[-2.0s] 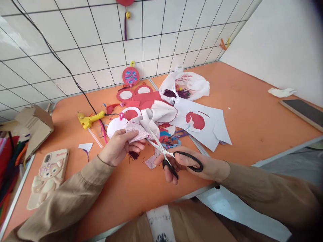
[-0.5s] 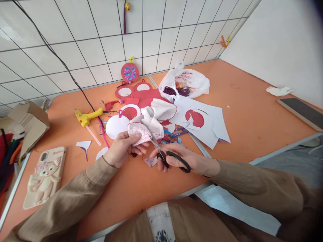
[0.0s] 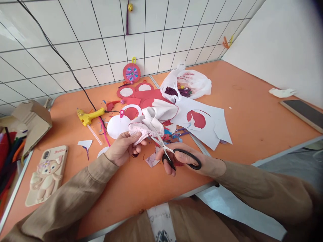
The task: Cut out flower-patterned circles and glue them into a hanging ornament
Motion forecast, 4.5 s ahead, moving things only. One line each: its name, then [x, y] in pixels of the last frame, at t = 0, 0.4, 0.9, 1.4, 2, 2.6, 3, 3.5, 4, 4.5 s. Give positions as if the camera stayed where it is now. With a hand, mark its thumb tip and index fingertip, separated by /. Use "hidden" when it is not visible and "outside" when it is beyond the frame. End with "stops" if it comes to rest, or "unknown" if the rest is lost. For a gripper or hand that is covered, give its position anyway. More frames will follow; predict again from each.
black-handled scissors: [169, 151] [172, 152] [175, 154] [171, 156] [170, 153] [173, 150] [171, 152] stops
pale pink cloth with red stitching: [146, 126] [148, 129] [150, 130] [151, 132] [151, 132] [151, 130] stops
left hand: [146, 133]/[144, 139] [148, 136]/[143, 139] [152, 138]/[145, 141] [157, 142]/[148, 145] [158, 141]/[148, 143] [157, 140]/[148, 141] [157, 141]/[148, 143] [157, 141]/[147, 143] [152, 134]/[144, 137] [152, 134]/[147, 139]
right hand: [174, 153]/[155, 162] [179, 155]/[160, 163] [180, 161]/[165, 164] [168, 165]/[164, 165] [166, 164]/[164, 162] [175, 156]/[168, 161] [168, 162]/[168, 163] [165, 163]/[168, 163] [174, 159]/[168, 163] [172, 162]/[168, 164]

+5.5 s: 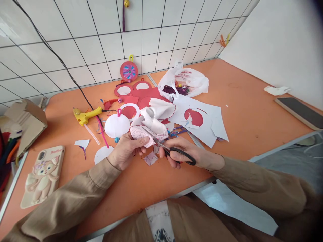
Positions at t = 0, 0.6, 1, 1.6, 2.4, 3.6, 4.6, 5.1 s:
left hand: [156, 138]/[147, 141] [154, 138]/[146, 140] [155, 140]/[149, 145] [154, 141]/[148, 143] [153, 142]/[146, 144] [152, 139]/[146, 145] [154, 142]/[149, 148] [150, 140]/[144, 147]
right hand: [166, 158]/[163, 158] [163, 159]/[164, 158] [165, 155]/[162, 157] [167, 156]/[162, 158] [164, 160]/[167, 159] [165, 157]/[167, 158] [164, 157]/[164, 157] [167, 166]/[164, 159]

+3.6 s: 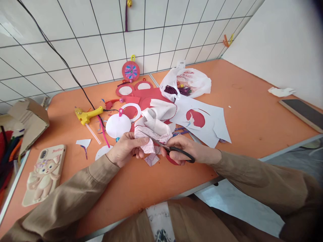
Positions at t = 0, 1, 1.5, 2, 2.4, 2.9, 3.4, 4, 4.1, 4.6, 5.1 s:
black-handled scissors: [168, 148] [167, 147] [166, 149] [171, 128] [173, 118] [171, 116] [174, 119] stops
pale pink cloth with red stitching: [152, 132] [152, 133] [152, 133] [144, 127] [144, 128] [143, 129] [138, 134] [138, 123] [137, 122] [134, 124] [133, 128]
left hand: [154, 139]/[147, 145] [155, 142]/[150, 148] [152, 141]/[145, 147] [144, 132]/[139, 133] [146, 133]/[141, 137] [146, 130]/[143, 136] [142, 128]/[140, 134] [134, 122]/[135, 124] [134, 120]/[132, 124] stops
right hand: [167, 158]/[169, 159] [166, 158]/[166, 157] [168, 167]/[166, 159] unknown

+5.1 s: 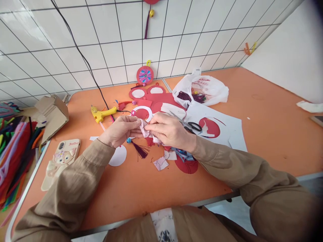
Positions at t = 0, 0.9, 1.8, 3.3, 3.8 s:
pale pink cloth with red stitching: [146, 130] [149, 132] [155, 139] [148, 128] [148, 128]
left hand: [146, 121]/[146, 126] [149, 126]/[149, 121] [143, 136]/[141, 139] [150, 128]/[148, 133] [153, 127]/[144, 132]

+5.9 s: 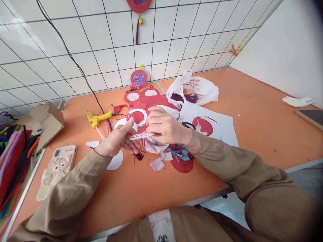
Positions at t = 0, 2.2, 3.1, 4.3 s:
black-handled scissors: [186, 125] hidden [173, 141] [176, 142]
pale pink cloth with red stitching: [152, 141] [149, 122] [151, 124] [153, 125]
left hand: [136, 115]/[140, 141] [151, 130]/[147, 136] [154, 132]/[152, 138] [159, 137]/[155, 141]

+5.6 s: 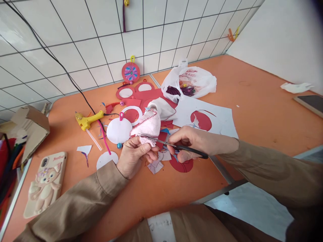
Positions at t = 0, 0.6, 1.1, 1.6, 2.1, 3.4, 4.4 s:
black-handled scissors: [177, 146] [178, 150] [177, 147] [180, 152] [179, 149] [176, 145] [177, 146]
pale pink cloth with red stitching: [149, 126] [151, 129] [151, 128] [153, 131] [153, 131] [152, 128] [148, 133]
left hand: [154, 144]/[152, 147] [158, 147]/[157, 152] [156, 146]/[154, 151] [159, 148]/[157, 154] [160, 149]/[158, 156] [157, 150]/[155, 149] [154, 142]/[153, 152]
right hand: [176, 168]/[177, 157] [179, 173]/[176, 158] [178, 171]/[178, 158] [182, 174]/[177, 160] [181, 174]/[179, 159] [178, 162]/[176, 156] [181, 164]/[178, 157]

